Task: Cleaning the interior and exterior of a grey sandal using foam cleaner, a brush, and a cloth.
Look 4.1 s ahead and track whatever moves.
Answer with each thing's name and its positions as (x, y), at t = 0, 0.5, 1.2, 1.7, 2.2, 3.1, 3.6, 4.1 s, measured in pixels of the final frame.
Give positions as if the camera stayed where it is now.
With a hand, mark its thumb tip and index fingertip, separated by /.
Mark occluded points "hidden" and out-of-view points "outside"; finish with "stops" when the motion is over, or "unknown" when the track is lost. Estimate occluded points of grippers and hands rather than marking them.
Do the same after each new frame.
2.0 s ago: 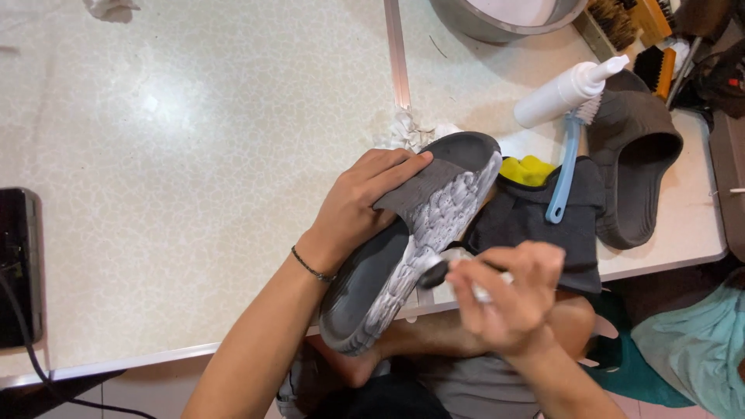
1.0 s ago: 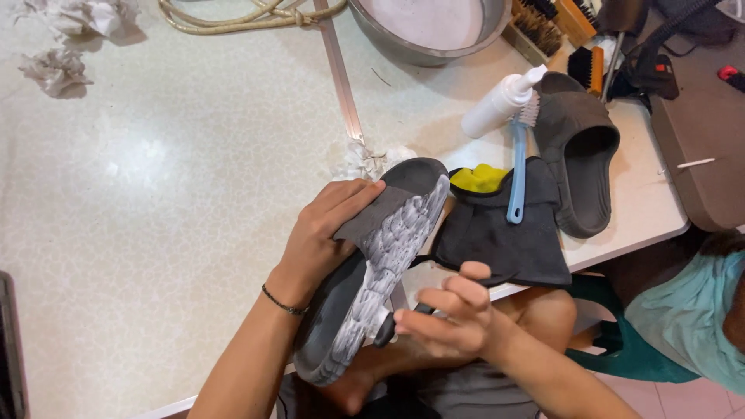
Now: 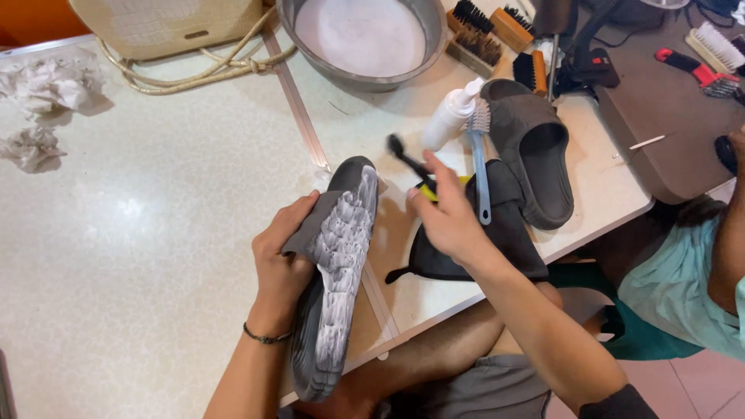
black long-handled brush: (421, 175) (412, 204) (412, 204) (412, 204) (412, 204) (427, 164) (463, 187) (408, 301)
wooden brush with brown bristles: (475, 51) (475, 51) (491, 29) hidden hidden hidden hidden hidden
right hand: (417, 195)/(431, 153) (496, 73)/(525, 44) (498, 43)/(507, 33) unknown

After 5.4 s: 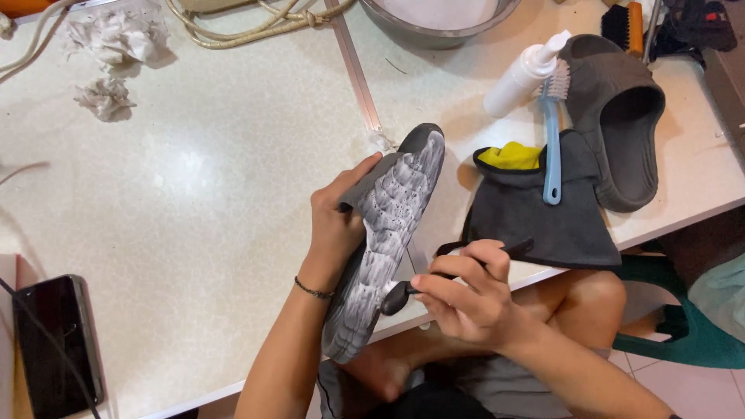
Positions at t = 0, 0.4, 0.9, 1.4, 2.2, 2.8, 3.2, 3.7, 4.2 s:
grey slide sandal with foam: (384, 239) (383, 238) (389, 245) (393, 250) (397, 251) (400, 253) stops
black long-handled brush: (452, 272) (460, 247) (487, 209) (481, 211) (456, 262) (498, 203) (485, 215) (489, 176) (489, 141)
left hand: (371, 187)/(379, 157) (370, 186)/(377, 155) (363, 202)/(388, 164) (374, 198)/(394, 171) (395, 196)/(403, 173) (397, 198)/(404, 172) (402, 201)/(407, 173) (403, 203)/(413, 175) (405, 206)/(411, 177)
right hand: (418, 285)/(416, 281) (425, 263)/(428, 252) (434, 227)/(435, 223) (439, 237)/(438, 239) (422, 295)/(412, 295) (460, 229)/(454, 225) (438, 242)/(435, 244) (444, 217)/(445, 223) (450, 193)/(454, 193)

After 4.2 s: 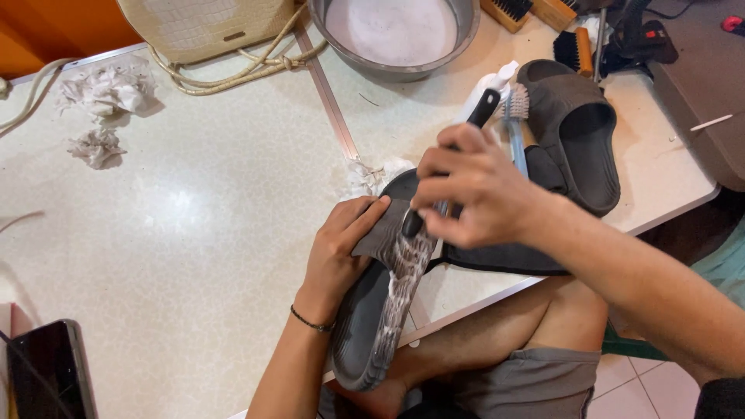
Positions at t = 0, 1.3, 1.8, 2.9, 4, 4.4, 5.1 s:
black long-handled brush: (453, 161) (450, 193) (449, 224) (489, 187) (492, 180) (502, 150) (506, 164)
right hand: (424, 210)/(428, 210) (408, 241)/(412, 241) (417, 258)/(410, 262) (443, 215)/(442, 214) (445, 211)/(445, 211) (455, 174)/(461, 173) (459, 190)/(462, 189)

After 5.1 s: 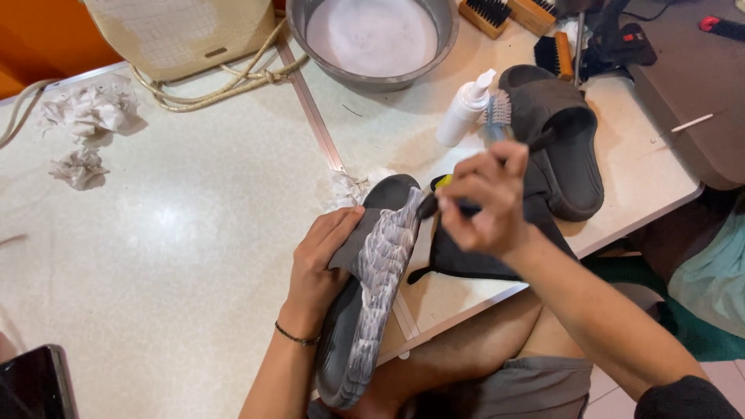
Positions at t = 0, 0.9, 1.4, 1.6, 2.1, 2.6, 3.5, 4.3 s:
black long-handled brush: (487, 172) (476, 209) (444, 271) (451, 263) (433, 314) (425, 309) (414, 304) (409, 326)
right hand: (441, 200)/(445, 199) (438, 207)/(446, 212) (416, 285)/(417, 282) (425, 259)/(428, 257) (393, 342)/(390, 342) (391, 337)/(380, 340) (390, 339)/(385, 336) (374, 361)/(370, 355)

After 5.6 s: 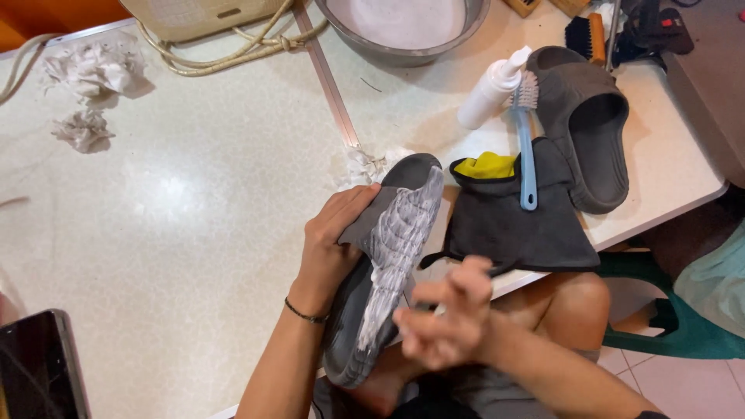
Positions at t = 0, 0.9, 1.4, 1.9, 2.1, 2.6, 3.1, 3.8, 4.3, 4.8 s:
black long-handled brush: (445, 298) (447, 310) (475, 263) (487, 244) (430, 348) (442, 321) (474, 257) (459, 303) (467, 300) (461, 299)
left hand: (364, 214)/(377, 188) (377, 215)/(378, 189) (379, 213)/(380, 188) (377, 212)/(381, 189) (376, 217)/(380, 191) (370, 213)/(379, 192) (376, 215)/(382, 193) (382, 215)/(389, 190) (369, 219)/(382, 193) (371, 210)/(378, 188)
right hand: (409, 337)/(400, 320) (418, 326)/(415, 320) (440, 272)/(439, 266) (450, 251)/(450, 244) (405, 371)/(396, 362) (413, 336)/(421, 341) (437, 262)/(439, 261) (416, 313)/(420, 307) (431, 319)/(427, 305) (421, 304)/(430, 311)

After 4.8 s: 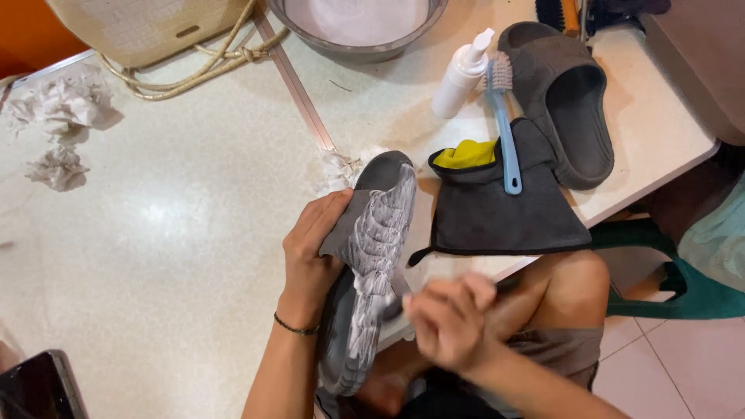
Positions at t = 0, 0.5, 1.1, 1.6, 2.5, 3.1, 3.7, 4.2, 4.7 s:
black long-handled brush: (446, 296) (454, 260) (433, 317) (432, 344) (445, 282) (484, 173) (450, 281) (444, 344) (460, 280)
right hand: (406, 306)/(416, 311) (419, 263)/(422, 260) (389, 329)/(394, 327) (398, 370)/(394, 356) (399, 296)/(406, 292) (437, 166)/(442, 167) (410, 286)/(409, 288) (409, 364)/(402, 353) (412, 295)/(429, 295)

